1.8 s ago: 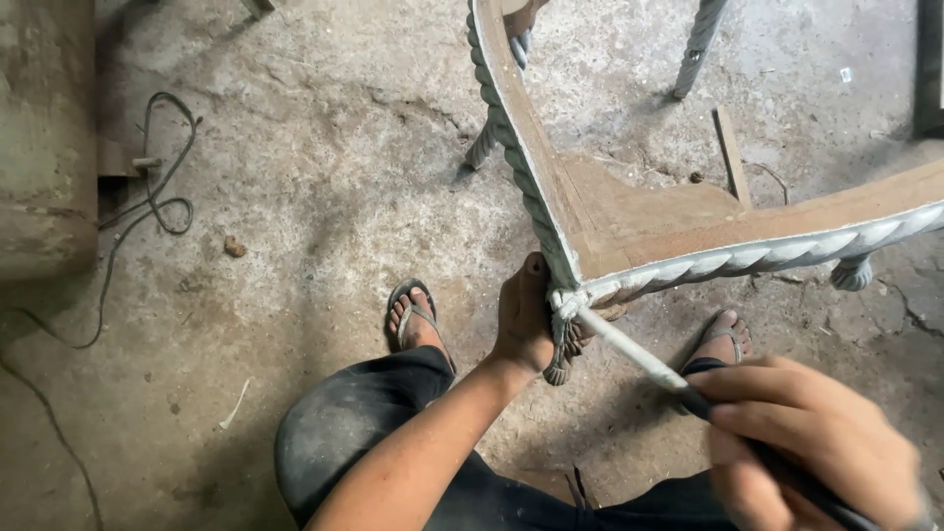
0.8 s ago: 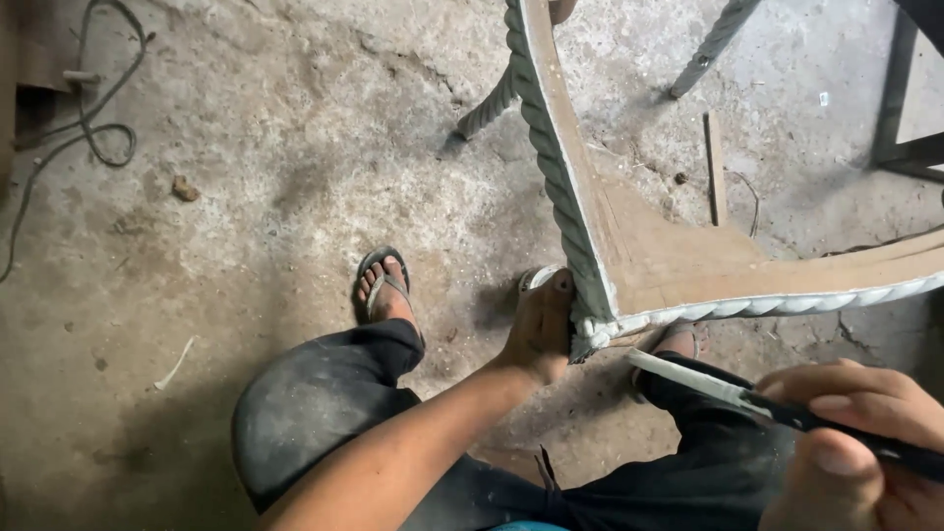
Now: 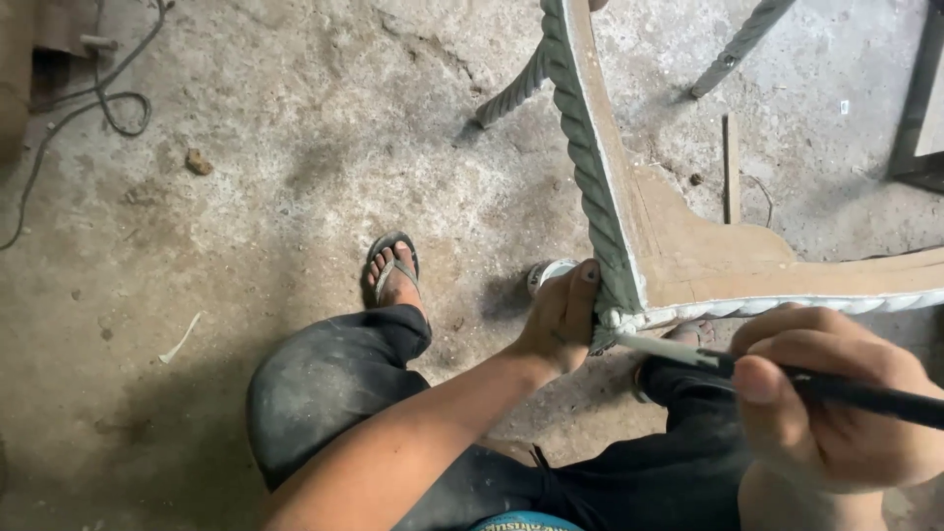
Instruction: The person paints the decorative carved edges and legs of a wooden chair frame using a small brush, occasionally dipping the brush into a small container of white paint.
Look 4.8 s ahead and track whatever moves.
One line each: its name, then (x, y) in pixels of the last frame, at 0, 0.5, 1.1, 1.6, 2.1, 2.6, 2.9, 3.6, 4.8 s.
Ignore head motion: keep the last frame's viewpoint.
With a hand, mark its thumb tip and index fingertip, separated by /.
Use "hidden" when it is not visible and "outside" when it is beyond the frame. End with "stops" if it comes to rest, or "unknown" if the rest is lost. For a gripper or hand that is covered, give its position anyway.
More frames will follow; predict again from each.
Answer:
black-handled paintbrush: (804, 382) (801, 357) (772, 330) (772, 282) (779, 235) (788, 245) (803, 251) (824, 293) (787, 155)
carved wooden chair frame: (701, 258) (702, 258) (690, 253) (687, 246) (678, 238) (682, 236) (688, 236) (697, 235) (680, 198)
left hand: (591, 266)/(601, 315) (588, 265)/(596, 313) (591, 266)/(600, 312) (589, 259)/(603, 306) (593, 263)/(604, 307) (593, 260)/(614, 305) (594, 260)/(603, 306) (594, 253)/(608, 302) (598, 231)/(623, 286)
right hand: (743, 360)/(765, 372) (809, 336)/(799, 368) (718, 315)/(734, 305) (745, 257)/(760, 259) (709, 242)/(718, 240) (728, 237)/(735, 233) (748, 238)/(760, 227) (750, 281)/(755, 280) (678, 202)/(709, 219)

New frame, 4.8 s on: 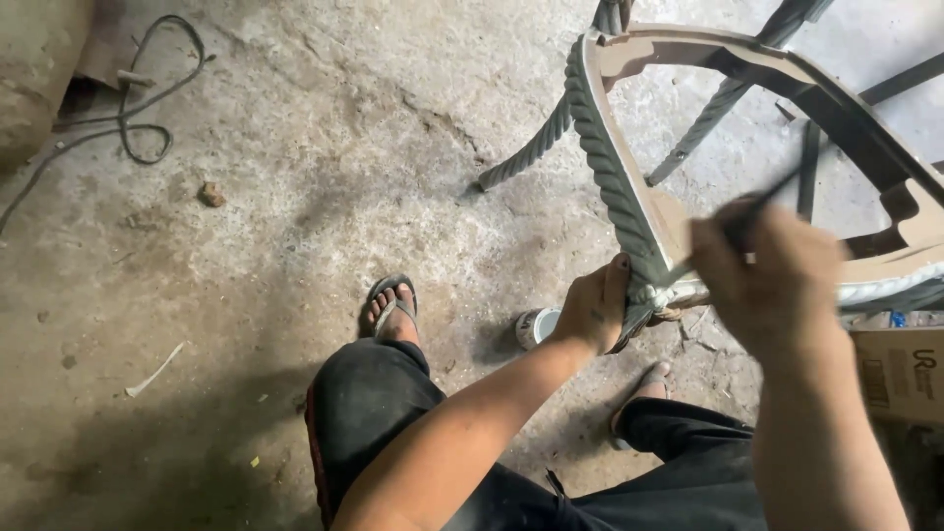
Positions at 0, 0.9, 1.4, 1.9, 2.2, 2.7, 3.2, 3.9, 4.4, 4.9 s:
black-handled paintbrush: (767, 199) (861, 296) (857, 290) (852, 274) (861, 289) (889, 298) (868, 282) (891, 312) (890, 300) (902, 306)
carved wooden chair frame: (681, 236) (712, 265) (711, 259) (713, 255) (711, 255) (704, 254) (710, 253) stops
right hand: (696, 228)/(716, 241) (843, 285)/(827, 285) (848, 275)/(825, 279) (795, 265)/(779, 273) (806, 270)/(777, 274) (870, 280)/(827, 285) (822, 274)/(801, 276) (867, 285)/(834, 301) (863, 276)/(837, 278) (904, 291)/(860, 293)

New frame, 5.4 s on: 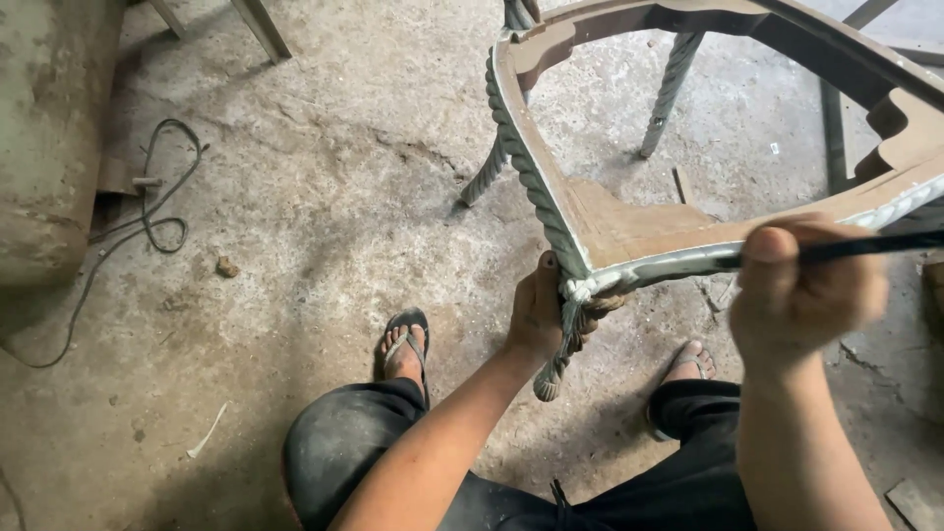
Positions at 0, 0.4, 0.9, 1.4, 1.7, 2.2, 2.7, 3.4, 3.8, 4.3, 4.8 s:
black-handled paintbrush: (804, 254) (775, 267) (780, 264) (800, 291) (764, 349) (605, 339) (589, 337) (632, 366) (778, 403) (770, 394) (749, 382)
carved wooden chair frame: (652, 230) (651, 227) (650, 228) (652, 210) (653, 189) (664, 157) (644, 175) (652, 189) (670, 194) (673, 182) (664, 177)
left hand: (548, 255)/(586, 290) (549, 252)/(591, 284) (553, 254)/(583, 290) (542, 237)/(587, 275) (537, 217)/(593, 272) (530, 186)/(597, 235) (511, 194)/(588, 229) (511, 199)/(580, 250) (516, 200)/(574, 267) (512, 199)/(573, 265) (519, 194)/(580, 252)
right hand: (772, 247)/(757, 240) (724, 259)/(721, 255) (738, 256)/(714, 256) (723, 288)/(720, 303) (686, 388)/(669, 387) (585, 337)/(585, 330) (578, 333)/(574, 324) (617, 357)/(613, 358) (748, 383)/(735, 384) (759, 396)/(741, 349) (720, 366)/(700, 330)

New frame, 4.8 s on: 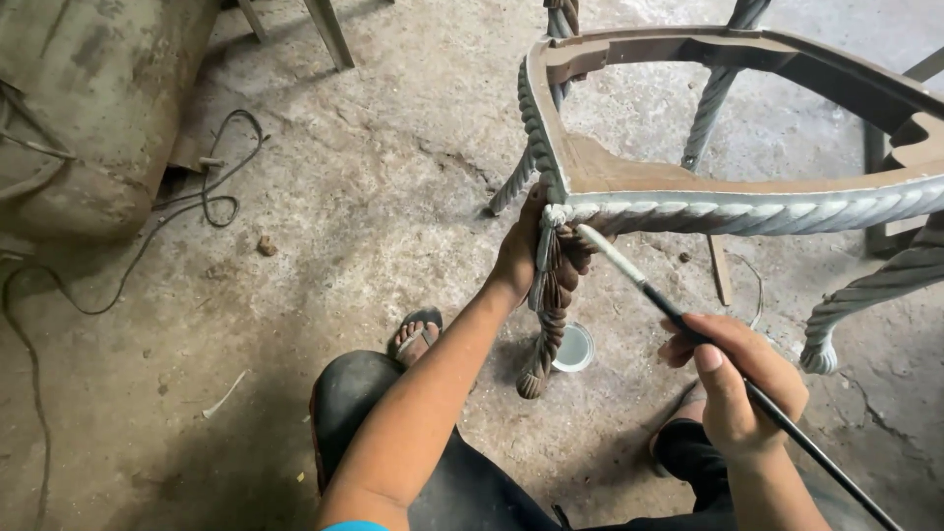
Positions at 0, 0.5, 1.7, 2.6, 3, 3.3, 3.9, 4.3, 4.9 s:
black-handled paintbrush: (730, 369) (744, 364) (742, 341) (724, 328) (724, 310) (729, 307) (731, 311) (727, 319) (734, 308)
carved wooden chair frame: (671, 181) (666, 183) (661, 188) (644, 187) (629, 189) stops
left hand: (535, 186)/(587, 247) (537, 186)/(589, 240) (539, 191)/(589, 254) (534, 195)/(583, 254) (531, 197)/(573, 251) (530, 197)/(572, 256) (532, 195)/(573, 253) (531, 197)/(577, 255) (535, 195)/(565, 252)
right hand: (703, 350)/(689, 319) (722, 351)/(710, 320) (745, 327)/(725, 312) (740, 327)/(725, 316) (771, 320)/(750, 307) (777, 315)/(755, 308) (774, 316)/(752, 304) (771, 327)/(746, 312) (791, 322)/(759, 306)

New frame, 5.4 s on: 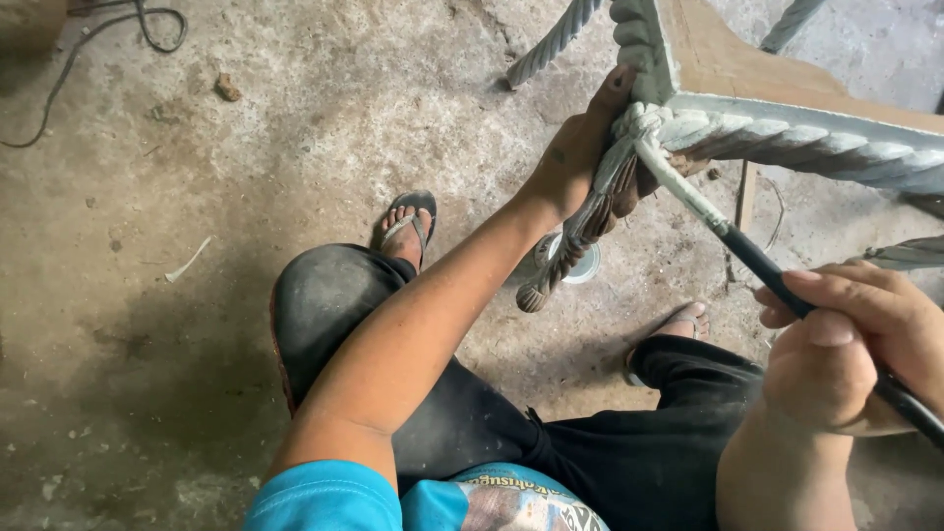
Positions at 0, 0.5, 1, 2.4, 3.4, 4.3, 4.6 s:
black-handled paintbrush: (799, 302) (794, 308) (776, 350) (676, 374) (721, 340) (677, 355) (697, 355)
right hand: (827, 310)/(810, 280) (819, 303)/(798, 274) (803, 327)/(763, 315) (650, 325)/(650, 314) (689, 299)/(703, 283) (659, 297)/(647, 286) (672, 295)/(665, 287)

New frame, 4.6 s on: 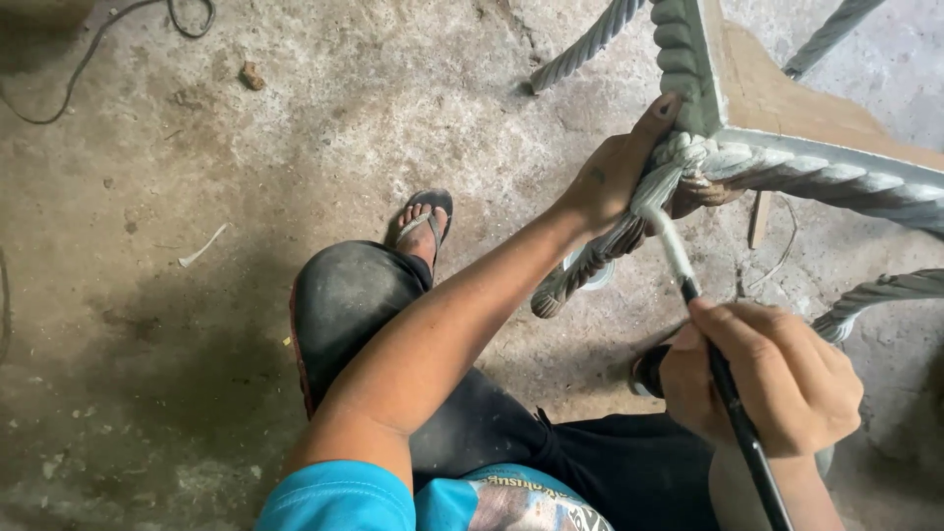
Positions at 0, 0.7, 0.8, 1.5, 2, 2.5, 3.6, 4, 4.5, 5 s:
black-handled paintbrush: (723, 376) (744, 380) (719, 380) (737, 385) (742, 384) (765, 381) (801, 377) (839, 354) (864, 268) (857, 268)
carved wooden chair frame: (801, 112) (802, 104) (808, 108) (815, 117) (820, 119) (805, 114) stops
right hand: (702, 316)/(694, 307) (730, 335)/(721, 332) (691, 323)/(690, 320) (713, 324)/(700, 317) (715, 308)/(700, 305) (731, 322)/(717, 316) (771, 313)/(769, 305) (781, 329)/(783, 346) (876, 256)/(864, 248) (852, 250)/(838, 230)

